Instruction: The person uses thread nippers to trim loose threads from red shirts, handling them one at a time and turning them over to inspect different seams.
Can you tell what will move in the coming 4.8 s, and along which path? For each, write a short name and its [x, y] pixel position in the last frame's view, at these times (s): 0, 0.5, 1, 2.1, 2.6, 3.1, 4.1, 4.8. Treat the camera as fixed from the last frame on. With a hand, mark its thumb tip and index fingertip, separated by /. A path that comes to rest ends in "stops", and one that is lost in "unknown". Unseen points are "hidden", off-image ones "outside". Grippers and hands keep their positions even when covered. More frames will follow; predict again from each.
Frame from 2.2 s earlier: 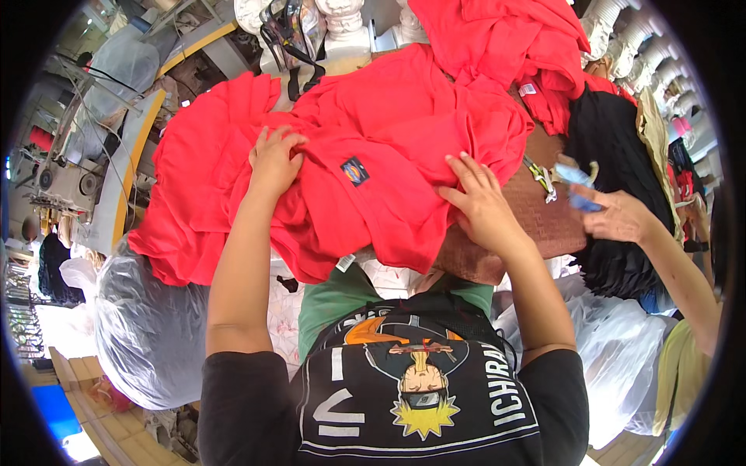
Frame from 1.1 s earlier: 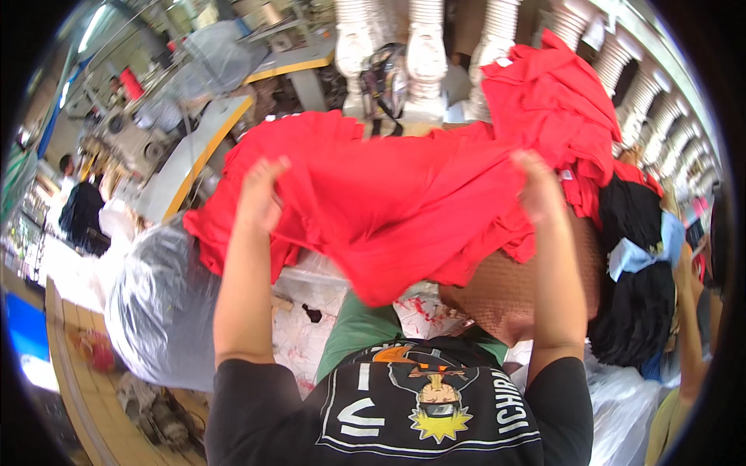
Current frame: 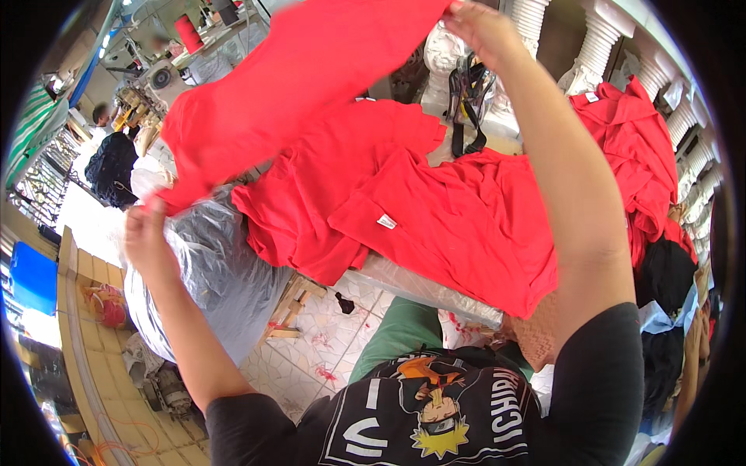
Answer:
red shirt: [297, 82] [338, 187] stops
red shirt: [455, 221] [455, 221] [455, 221] [510, 213] [534, 221] [511, 231] [523, 244] [522, 239]
yellow thread nippers: [609, 294] [609, 294] [609, 294] [609, 294] [609, 294] [601, 281] [613, 317] [605, 305]
left hand: [157, 200]/[156, 204] outside unknown
right hand: [457, 8]/[448, 7] [603, 153]/[594, 143] [633, 293]/[634, 275] [581, 204]/[581, 202] [612, 192]/[620, 178] [595, 279]/[597, 280] [600, 316]/[612, 298] [595, 301]/[596, 283]

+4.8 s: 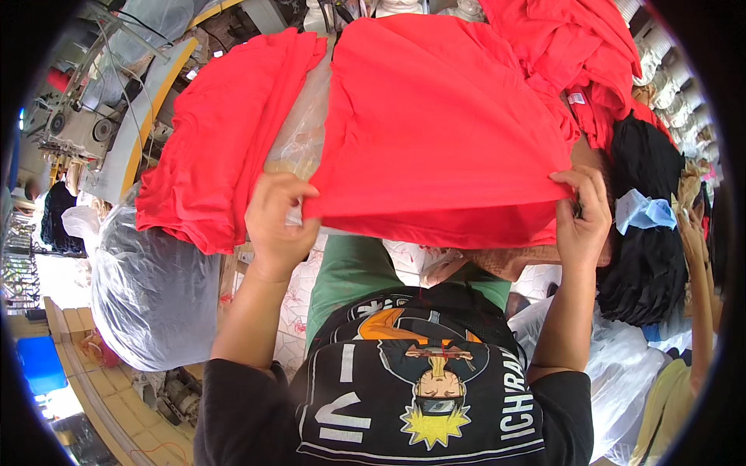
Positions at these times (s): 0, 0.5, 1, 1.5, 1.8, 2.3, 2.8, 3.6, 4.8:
red shirt: [437, 128] [437, 154] [434, 159] [408, 154] [418, 141] [424, 134] [420, 131] [352, 104] [380, 143]
yellow thread nippers: [576, 204] [553, 199] [527, 195] [499, 190] [418, 209] [571, 157] [411, 163] [577, 148] [503, 180]
left hand: [300, 206]/[309, 187] [338, 218]/[335, 210] [357, 262]/[359, 217] [251, 203]/[265, 187] [243, 185]/[253, 164] [274, 170]/[289, 163] [355, 187]/[351, 159] [133, 144]/[129, 144] [340, 191]/[341, 178]
right hand: [564, 198]/[558, 172] [617, 455]/outside [588, 440]/[594, 456] [472, 198]/[471, 189] [412, 213]/[418, 187] [548, 147]/[542, 148] [408, 171]/[416, 154] [546, 132]/[546, 128] [476, 185]/[481, 178]

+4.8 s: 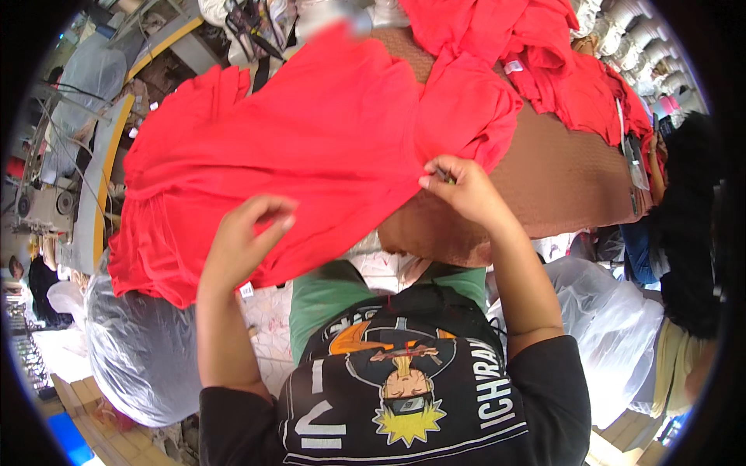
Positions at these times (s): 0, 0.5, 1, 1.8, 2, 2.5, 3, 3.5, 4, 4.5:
red shirt: [321, 163] [310, 162] [314, 158] [311, 162] [310, 161] [313, 156] [311, 157] [321, 162] [314, 154] [296, 182]
yellow thread nippers: [444, 176] [443, 202] [427, 180] [413, 201] [432, 189] [434, 181] [408, 201] [478, 158] [479, 165] [384, 228]
left hand: [285, 224]/[284, 210] [368, 195]/[365, 180] [388, 185]/[384, 181] [381, 195]/[377, 189] [395, 204]/[392, 190] [369, 186]/[374, 186] [370, 187]/[375, 187] [298, 253]/[313, 238] [366, 194]/[365, 182] [331, 267]/[320, 249]
right hand: [422, 185]/[427, 176] [440, 213]/[440, 189] [425, 185]/[418, 161] [405, 208]/[404, 189] [409, 193]/[414, 180] [431, 193]/[432, 169] [415, 212]/[409, 195] [467, 165]/[467, 138] [470, 172]/[470, 146] [373, 238]/[366, 221]

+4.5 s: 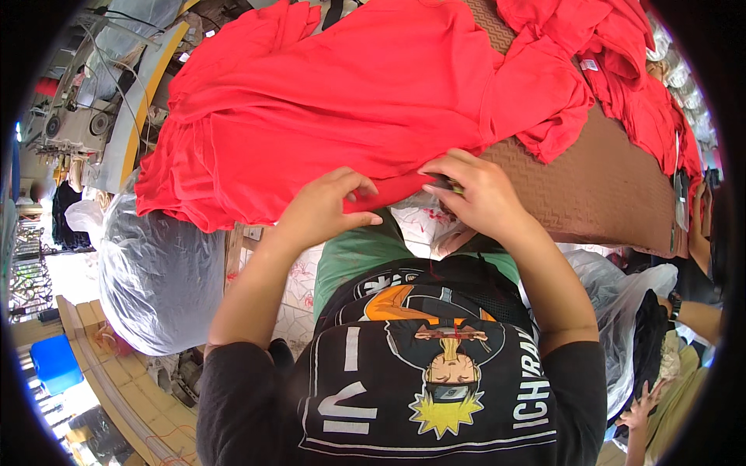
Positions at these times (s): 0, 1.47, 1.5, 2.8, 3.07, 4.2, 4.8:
red shirt: [361, 116] [393, 80] [394, 77] [374, 100] [375, 99] [375, 92] [385, 102]
yellow thread nippers: [445, 183] [498, 131] [498, 129] [470, 155] [478, 151] [495, 154] [460, 146]
left hand: [380, 214]/[371, 193] [460, 124]/[470, 117] [456, 124]/[464, 116] [433, 163]/[433, 130] [439, 162]/[437, 128] [442, 167]/[443, 156] [418, 39]/[397, 24]
right hand: [432, 191]/[429, 172] [478, 127]/[481, 150] [471, 126]/[476, 147] [467, 168]/[476, 148] [471, 163]/[477, 143] [500, 165]/[499, 140] [439, 152]/[451, 148]

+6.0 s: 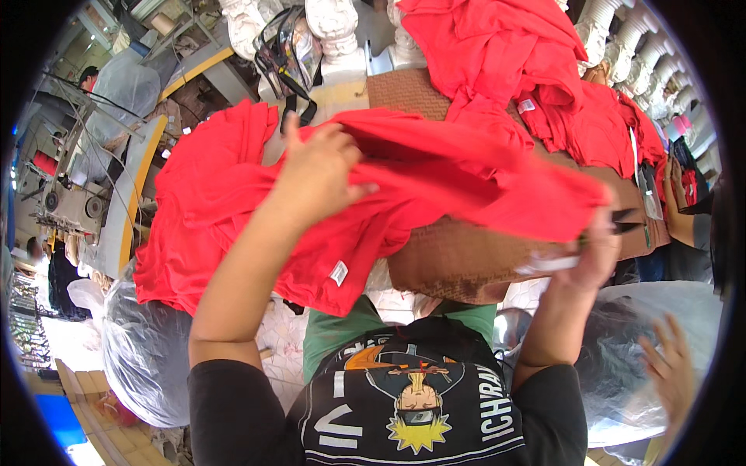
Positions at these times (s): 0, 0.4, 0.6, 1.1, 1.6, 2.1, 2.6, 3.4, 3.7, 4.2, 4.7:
red shirt: [390, 186] [370, 164] [373, 195] [380, 198] [376, 194] [388, 207] [377, 192] [376, 187] [374, 187] [360, 205] [367, 197]
yellow thread nippers: [617, 221] [606, 163] [568, 195] [479, 210] [468, 251] [537, 226] [483, 204] [444, 224] [443, 224] [432, 228] [487, 206]
left hand: [367, 193]/[354, 157] [305, 221]/[280, 181] [363, 362]/[370, 314] [319, 235]/[320, 203] [400, 252]/[410, 231] [355, 245]/[362, 229] [419, 238]/[417, 219] [414, 212]/[411, 208] [422, 221]/[418, 219] [342, 236]/[341, 218] [358, 246]/[352, 218]
right hand: [571, 202]/[571, 182] [600, 132]/[596, 141] [554, 184]/[555, 180] [451, 214]/[453, 206] [439, 253]/[443, 241] [503, 223]/[501, 214] [456, 212]/[472, 187] [437, 226]/[438, 217] [437, 227]/[439, 218] [423, 230]/[421, 211] [473, 203]/[477, 174]

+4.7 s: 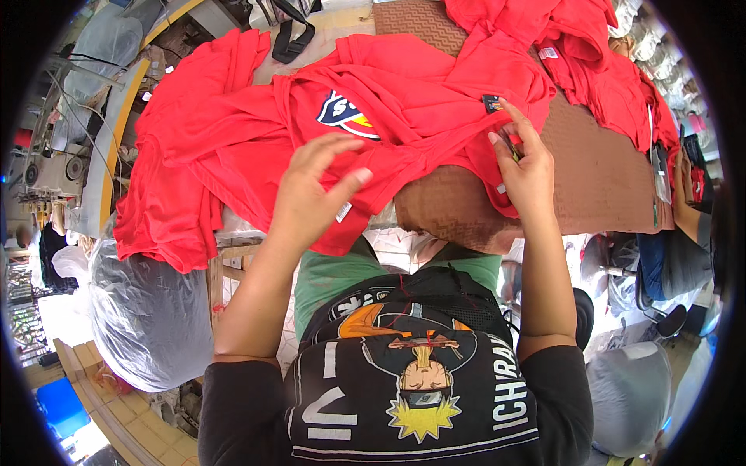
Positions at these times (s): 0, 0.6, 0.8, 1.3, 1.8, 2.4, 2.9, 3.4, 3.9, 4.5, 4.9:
red shirt: [373, 122] [372, 119] [373, 120] [372, 120] [370, 120] [377, 121] [378, 120] [378, 121] [380, 119] [389, 128] [377, 121]
yellow thread nippers: [511, 146] [447, 169] [463, 177] [454, 162] [449, 166] [483, 166] [473, 187] [486, 158] [469, 172] [481, 183] [482, 178]
left hand: [361, 176]/[355, 143] [412, 180]/[417, 135] [408, 182]/[409, 139] [409, 178]/[404, 158] [397, 178]/[405, 159] [419, 184]/[417, 164] [407, 154]/[400, 152] [429, 187]/[430, 168] [408, 151]/[406, 150] [325, 165]/[345, 169] [435, 192]/[422, 148]
right hand: [495, 140]/[501, 108] [433, 171]/[429, 157] [440, 177]/[438, 167] [427, 166]/[429, 154] [423, 173]/[423, 171] [452, 167]/[449, 172] [426, 207]/[436, 151] [451, 158]/[450, 157] [432, 179]/[431, 174] [446, 177]/[438, 164] [441, 174]/[438, 169]

